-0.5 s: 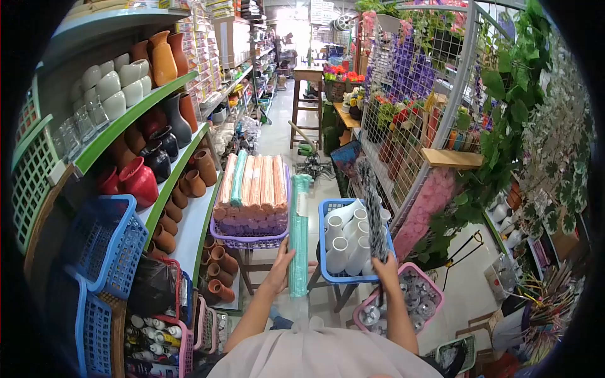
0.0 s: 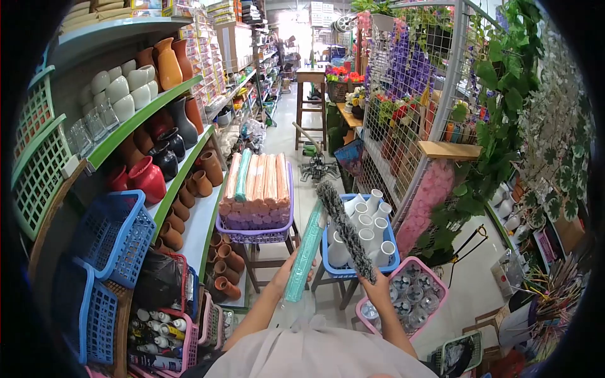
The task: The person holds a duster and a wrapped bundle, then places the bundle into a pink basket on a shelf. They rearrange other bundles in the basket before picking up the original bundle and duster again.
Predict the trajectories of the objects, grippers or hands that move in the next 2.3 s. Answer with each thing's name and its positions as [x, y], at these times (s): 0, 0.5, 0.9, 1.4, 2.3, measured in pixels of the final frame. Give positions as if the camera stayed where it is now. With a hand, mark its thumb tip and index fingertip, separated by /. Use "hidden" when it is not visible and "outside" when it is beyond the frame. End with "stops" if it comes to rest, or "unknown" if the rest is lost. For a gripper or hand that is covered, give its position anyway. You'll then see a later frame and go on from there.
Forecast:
gray fluffy duster: [346, 232] [337, 249] [314, 285] [348, 242] [326, 280]
left hand: [294, 250]/[310, 247] [297, 256]/[315, 265] [289, 258]/[302, 256] [287, 261]/[296, 252] [289, 266]/[299, 259]
right hand: [359, 276]/[365, 269] [360, 291]/[366, 281] [355, 303]/[357, 293] [364, 288]/[371, 279] [362, 293]/[368, 287]

